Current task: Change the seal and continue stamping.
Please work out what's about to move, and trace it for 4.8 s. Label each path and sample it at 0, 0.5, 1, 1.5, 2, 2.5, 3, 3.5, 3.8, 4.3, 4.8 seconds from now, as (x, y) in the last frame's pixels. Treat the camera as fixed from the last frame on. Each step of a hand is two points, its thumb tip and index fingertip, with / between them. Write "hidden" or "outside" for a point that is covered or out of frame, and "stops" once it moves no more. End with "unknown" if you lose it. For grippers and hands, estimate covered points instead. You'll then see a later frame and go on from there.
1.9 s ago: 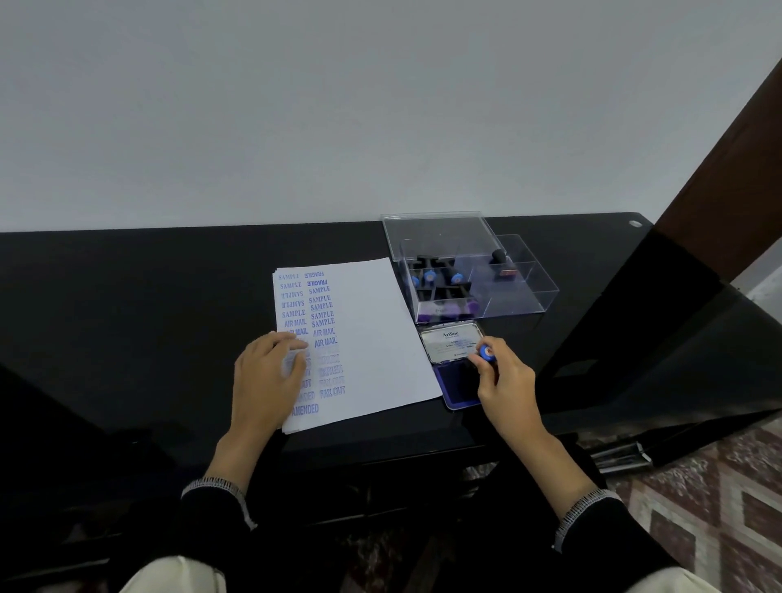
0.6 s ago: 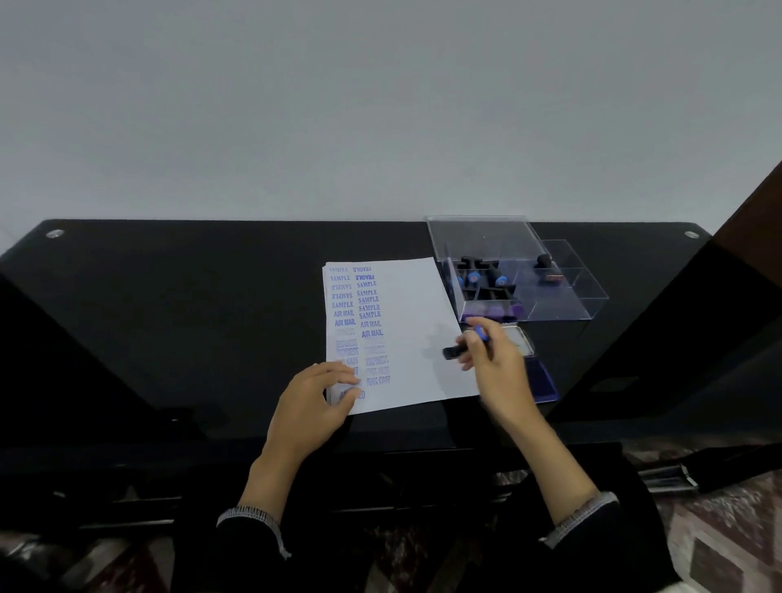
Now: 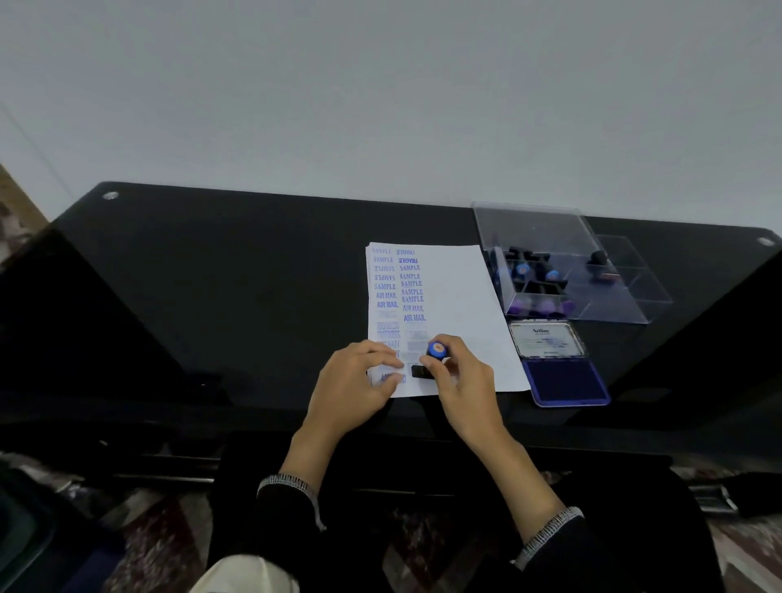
rubber stamp with blue knob: (431, 359) (427, 361) (425, 363) (425, 363) (425, 361) (426, 359) (455, 349) (467, 346) (471, 344) (629, 369) (597, 387)
left hand: (399, 374)/(403, 364) (398, 374)/(403, 364) (395, 370)/(399, 359) (380, 358)/(381, 339) (381, 357)/(381, 339) (381, 357)/(381, 339) (381, 357)/(382, 340) (382, 357)/(382, 340) (381, 358)/(382, 344) (504, 378)/(506, 361) (507, 380)/(508, 360)
right hand: (423, 355)/(428, 346) (420, 359)/(424, 346) (417, 361)/(422, 347) (416, 361)/(422, 344) (417, 358)/(422, 344) (419, 356)/(421, 343) (460, 337)/(456, 333) (478, 334)/(470, 331) (480, 334)/(477, 328) (621, 364)/(625, 355) (591, 388)/(586, 377)

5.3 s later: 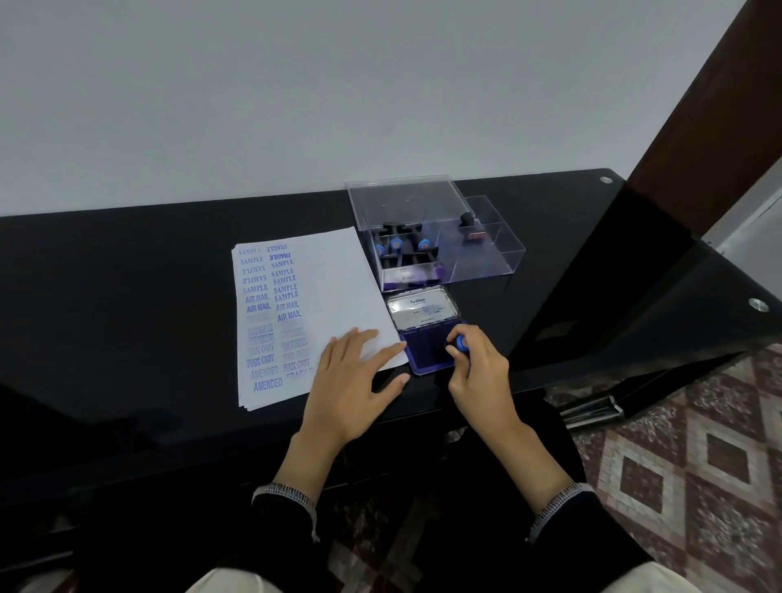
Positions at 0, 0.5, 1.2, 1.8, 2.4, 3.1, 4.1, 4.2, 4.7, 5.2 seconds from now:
rubber stamp with blue knob: (461, 346) (451, 332) (452, 333) (450, 328) (456, 339) (454, 336) (456, 338) (452, 331) (456, 337) (358, 343)
stack of stamped white paper: (313, 313) (313, 313) (313, 313) (313, 313) (316, 311) (311, 319) (316, 331) (317, 334) (316, 344) (314, 343)
left hand: (403, 371)/(403, 337) (403, 370)/(403, 336) (395, 361)/(395, 338) (291, 326)/(239, 312) (296, 330)/(252, 322) (282, 338)/(225, 311) (283, 335)/(270, 307) (284, 339)/(271, 311) (288, 350)/(271, 332) (285, 345)/(266, 323)
right hand: (463, 353)/(452, 341) (454, 341)/(444, 327) (455, 344)/(445, 330) (452, 340)/(444, 329) (457, 350)/(447, 338) (455, 347)/(448, 337) (455, 347)/(449, 339) (451, 341)/(445, 332) (450, 341)/(446, 334) (365, 364)/(353, 333)

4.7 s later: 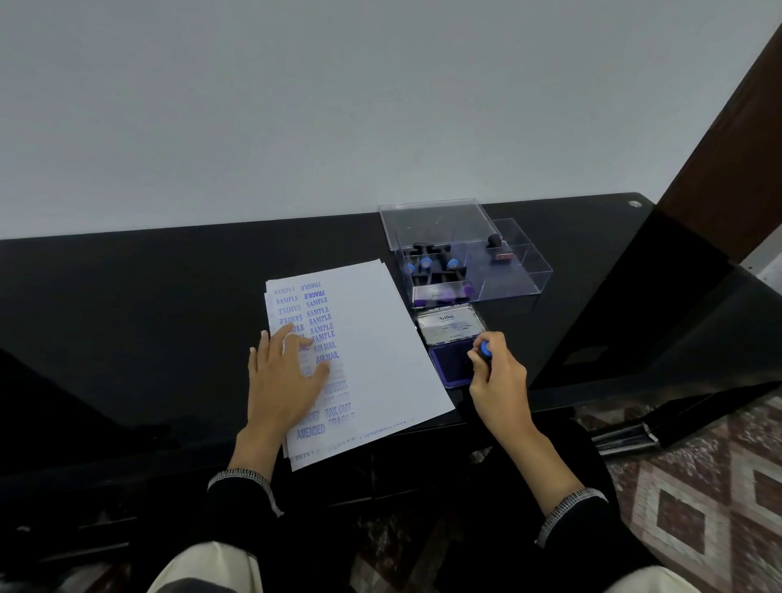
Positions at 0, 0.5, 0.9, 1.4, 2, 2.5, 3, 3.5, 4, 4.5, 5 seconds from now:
rubber stamp with blue knob: (484, 352) (390, 355) (395, 338) (351, 372) (343, 390) (336, 394) stops
stack of stamped white paper: (351, 355) (349, 353) (344, 347) (338, 345) stops
left hand: (324, 360)/(309, 342) (322, 355)/(304, 333) (317, 356)/(302, 329) (323, 411)/(302, 342) (323, 400)/(298, 338) (322, 400)/(297, 339) (319, 399)/(297, 340) (307, 368)/(269, 347) stops
right hand: (478, 356)/(475, 349) (396, 375)/(386, 345) (393, 361)/(382, 333) (346, 365)/(347, 362) (335, 389)/(337, 381) (324, 395)/(328, 387) (324, 398)/(331, 383) (323, 397)/(330, 386) (324, 394)/(330, 385) (324, 397)/(329, 385) (322, 390)/(328, 382)

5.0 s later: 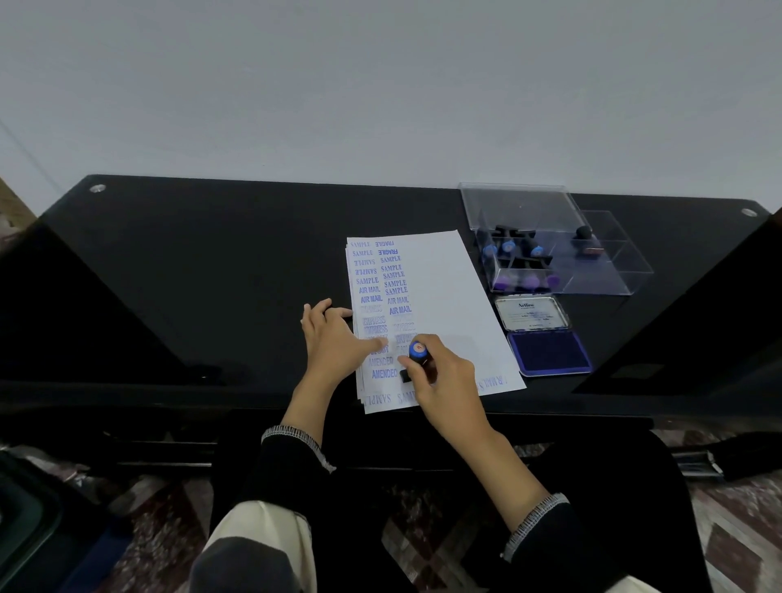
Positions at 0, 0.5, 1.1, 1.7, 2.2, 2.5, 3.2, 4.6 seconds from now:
rubber stamp with blue knob: (417, 359) (417, 365) (487, 336) (459, 337) (459, 313) (463, 311) (481, 318) (564, 338)
left hand: (383, 336)/(346, 308) (383, 336)/(346, 308) (384, 337)/(347, 309) (385, 335)/(357, 320) (381, 329)/(360, 309) (370, 323)/(368, 305) (368, 329)/(363, 322) (432, 308)/(416, 294)
right hand: (404, 356)/(410, 349) (405, 362)/(410, 353) (489, 324)/(489, 326) (454, 329)/(461, 327) (462, 303)/(464, 306) (467, 299)/(467, 301) (483, 302)/(484, 311) (556, 344)/(561, 327)

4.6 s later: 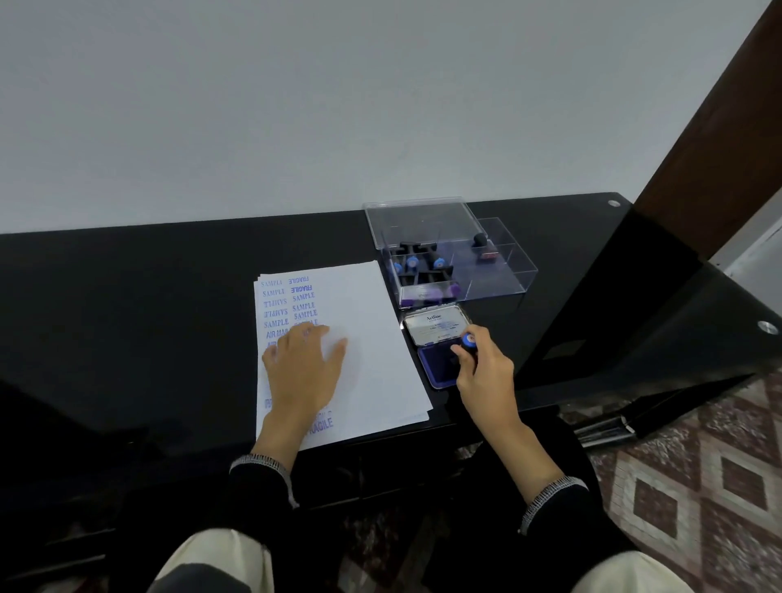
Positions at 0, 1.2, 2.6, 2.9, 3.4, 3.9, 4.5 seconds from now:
rubber stamp with blue knob: (467, 345) (467, 343) (466, 346) (466, 347) (409, 324) (329, 278) (306, 275)
stack of stamped white paper: (337, 350) (338, 352) (345, 357) (346, 356) (341, 371) (323, 378) (324, 369)
left hand: (340, 337)/(324, 324) (299, 328)/(268, 316) (310, 333)/(263, 321) (301, 329)/(262, 315) (278, 345)/(237, 316) (263, 319)/(262, 299) (286, 311)/(279, 291)
right hand: (461, 352)/(462, 335) (461, 353)/(461, 334) (460, 351)/(462, 334) (463, 353)/(463, 337) (400, 321)/(405, 309) (325, 270)/(328, 264) (302, 273)/(303, 264)

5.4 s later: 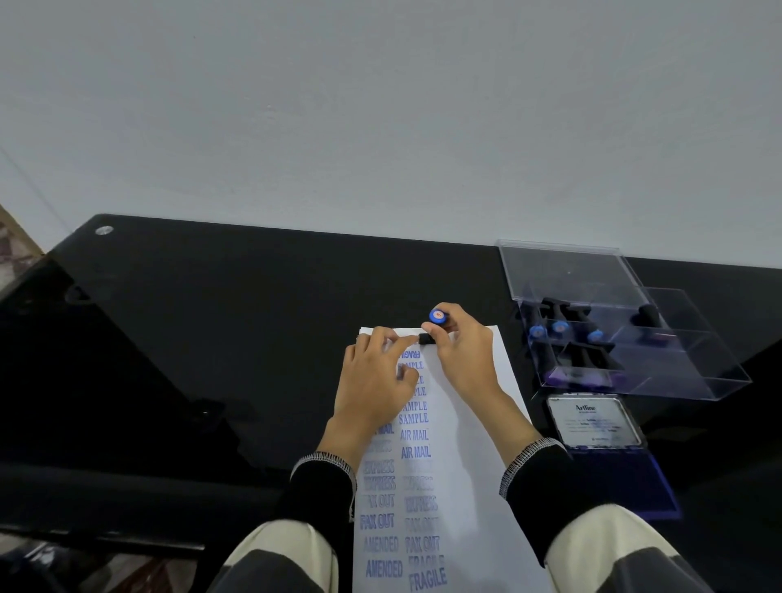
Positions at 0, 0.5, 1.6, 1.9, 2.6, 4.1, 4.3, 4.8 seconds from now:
rubber stamp with blue knob: (434, 326) (434, 327) (434, 324) (436, 327) (432, 319) (435, 326) (435, 326) (485, 320)
left hand: (410, 361)/(410, 329) (384, 349)/(361, 321) stops
right hand: (430, 323)/(433, 312) (429, 326)/(435, 313) (428, 321)/(433, 312) (432, 327)/(433, 318) (427, 315)/(433, 300) (430, 329)/(432, 317) (430, 329)/(433, 317) (480, 315)/(486, 310)

